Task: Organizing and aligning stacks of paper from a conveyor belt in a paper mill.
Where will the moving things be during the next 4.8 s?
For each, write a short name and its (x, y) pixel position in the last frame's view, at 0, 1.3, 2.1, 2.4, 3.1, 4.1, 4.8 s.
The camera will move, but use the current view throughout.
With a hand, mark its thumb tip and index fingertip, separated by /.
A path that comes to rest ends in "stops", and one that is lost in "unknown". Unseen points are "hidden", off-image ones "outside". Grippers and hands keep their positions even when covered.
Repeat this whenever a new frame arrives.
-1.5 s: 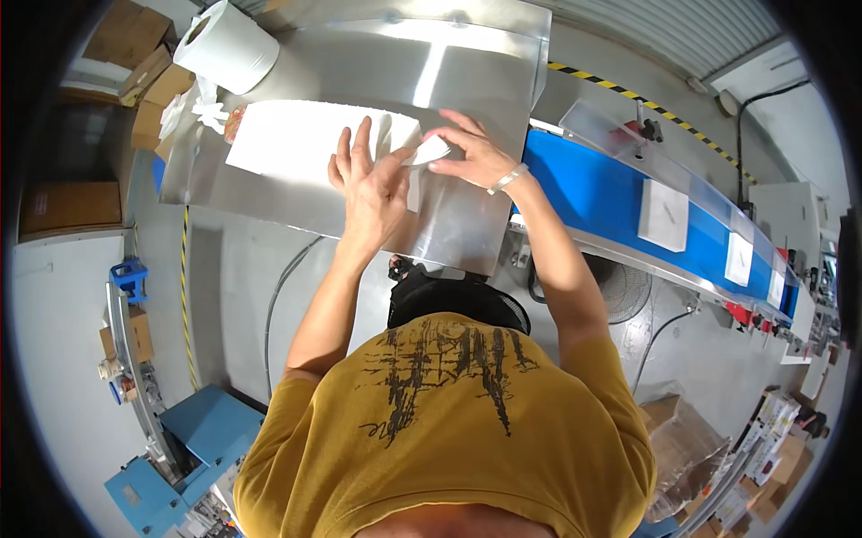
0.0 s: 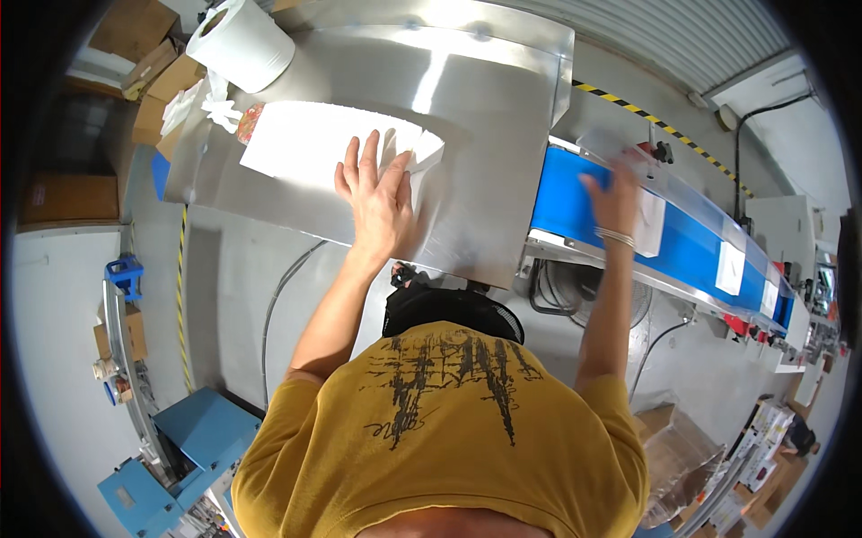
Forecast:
white folded paper bundle: (644, 222) (748, 277) (748, 277) hidden hidden hidden hidden
white folded paper bundle: hidden (464, 158) (658, 209) (658, 209) (658, 209) hidden hidden
white folded paper bundle: hidden hidden (341, 126) (581, 188) (741, 263) stops
white folded paper bundle: hidden hidden hidden hidden (526, 176) (704, 250) (704, 250)
white folded paper bundle: hidden hidden hidden hidden hidden (538, 175) (733, 260)
left hand: (398, 179)/(407, 156) (382, 170)/(383, 142) (375, 172)/(376, 144) (369, 172)/(372, 147) (357, 161)/(357, 135) (346, 161)/(348, 134) (341, 159)/(339, 130)
right hand: (585, 179)/(608, 161) (503, 150)/(500, 146) (448, 153)/(450, 138) (607, 185)/(621, 190) (549, 160)/(553, 161) (564, 187)/(579, 170) (446, 145)/(452, 134)

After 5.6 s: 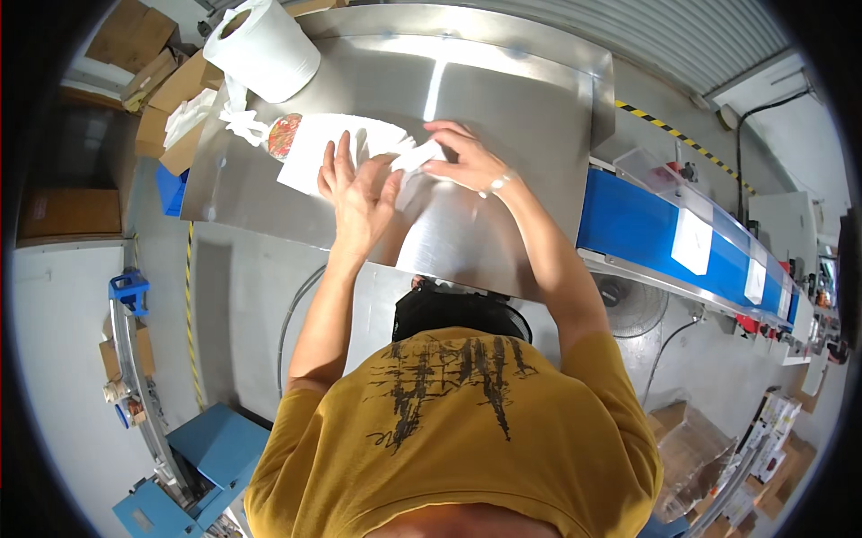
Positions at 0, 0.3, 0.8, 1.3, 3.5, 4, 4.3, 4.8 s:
white folded paper bundle: (419, 159) (577, 190) (676, 237) (676, 237) hidden hidden hidden hidden
white folded paper bundle: hidden hidden (407, 156) (605, 205) (777, 296) stops
white folded paper bundle: hidden hidden hidden hidden (602, 195) (653, 219) stops
white folded paper bundle: hidden hidden hidden hidden hidden (338, 149) (513, 179) (603, 193)
left hand: (387, 179)/(390, 158) (375, 175)/(375, 149) (380, 180)/(386, 160) (364, 177)/(367, 150) (336, 166)/(340, 142) (352, 167)/(351, 144) (329, 163)/(328, 137) (331, 164)/(335, 143)
right hand: (430, 166)/(425, 133) (600, 183)/(598, 185) (432, 170)/(431, 132) (618, 189)/(621, 194) (611, 187)/(626, 187) (385, 150)/(384, 122) (549, 164)/(556, 168) (621, 186)/(643, 187)

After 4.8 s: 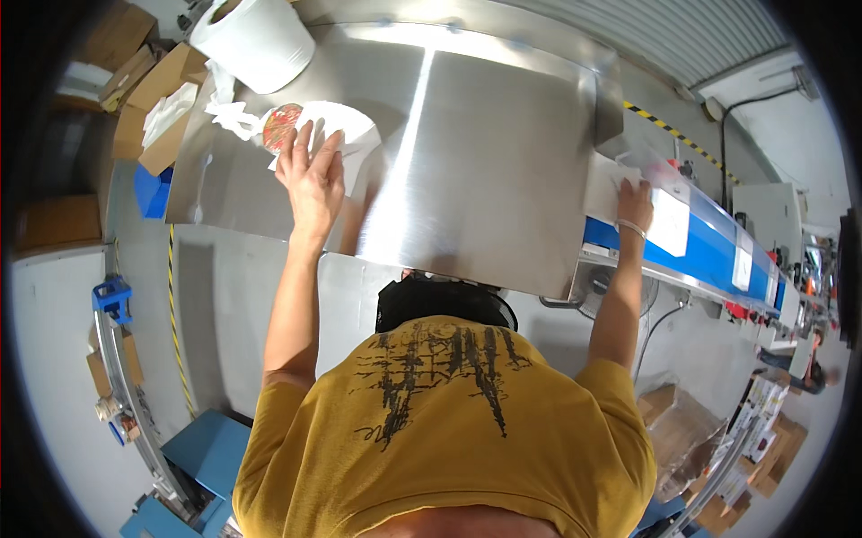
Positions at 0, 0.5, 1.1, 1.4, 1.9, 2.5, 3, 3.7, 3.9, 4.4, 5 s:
long stack of white folded paper: (330, 139) (330, 139) (333, 140) (437, 160) (560, 207) (558, 196) (564, 201) (564, 188) (552, 190) (648, 240) (678, 235)
white folded paper bundle: (610, 191) (749, 266) (749, 266) (749, 266) (749, 266) (749, 266) hidden hidden hidden hidden hidden
white folded paper bundle: hidden (346, 133) (515, 151) (615, 208) (735, 264) (735, 264) (735, 264) (735, 264) (735, 264) hidden hidden
white folded paper bundle: hidden hidden hidden hidden hidden (680, 256) (695, 241) (758, 278) stops
white folded paper bundle: hidden hidden hidden hidden hidden hidden hidden (589, 217) (616, 220) (724, 260) (724, 260)
left hand: (334, 158)/(340, 136) (344, 160)/(348, 139) (313, 149)/(298, 104) (411, 173)/(395, 125) (534, 227)/(548, 202) (535, 229)/(548, 209) (523, 218)/(541, 198) (533, 216)/(538, 197) (504, 201)/(514, 190) (598, 223)/(613, 208) (617, 220)/(625, 191)
right hand: (620, 182)/(641, 183) (373, 145)/(368, 118) (513, 134)/(510, 131) (618, 194)/(616, 192) (605, 225)/(613, 195) (567, 220)/(570, 197) (644, 210)/(668, 195) (557, 217)/(561, 196) (614, 201)/(616, 197) (671, 222)/(662, 198) (686, 223)/(688, 225)

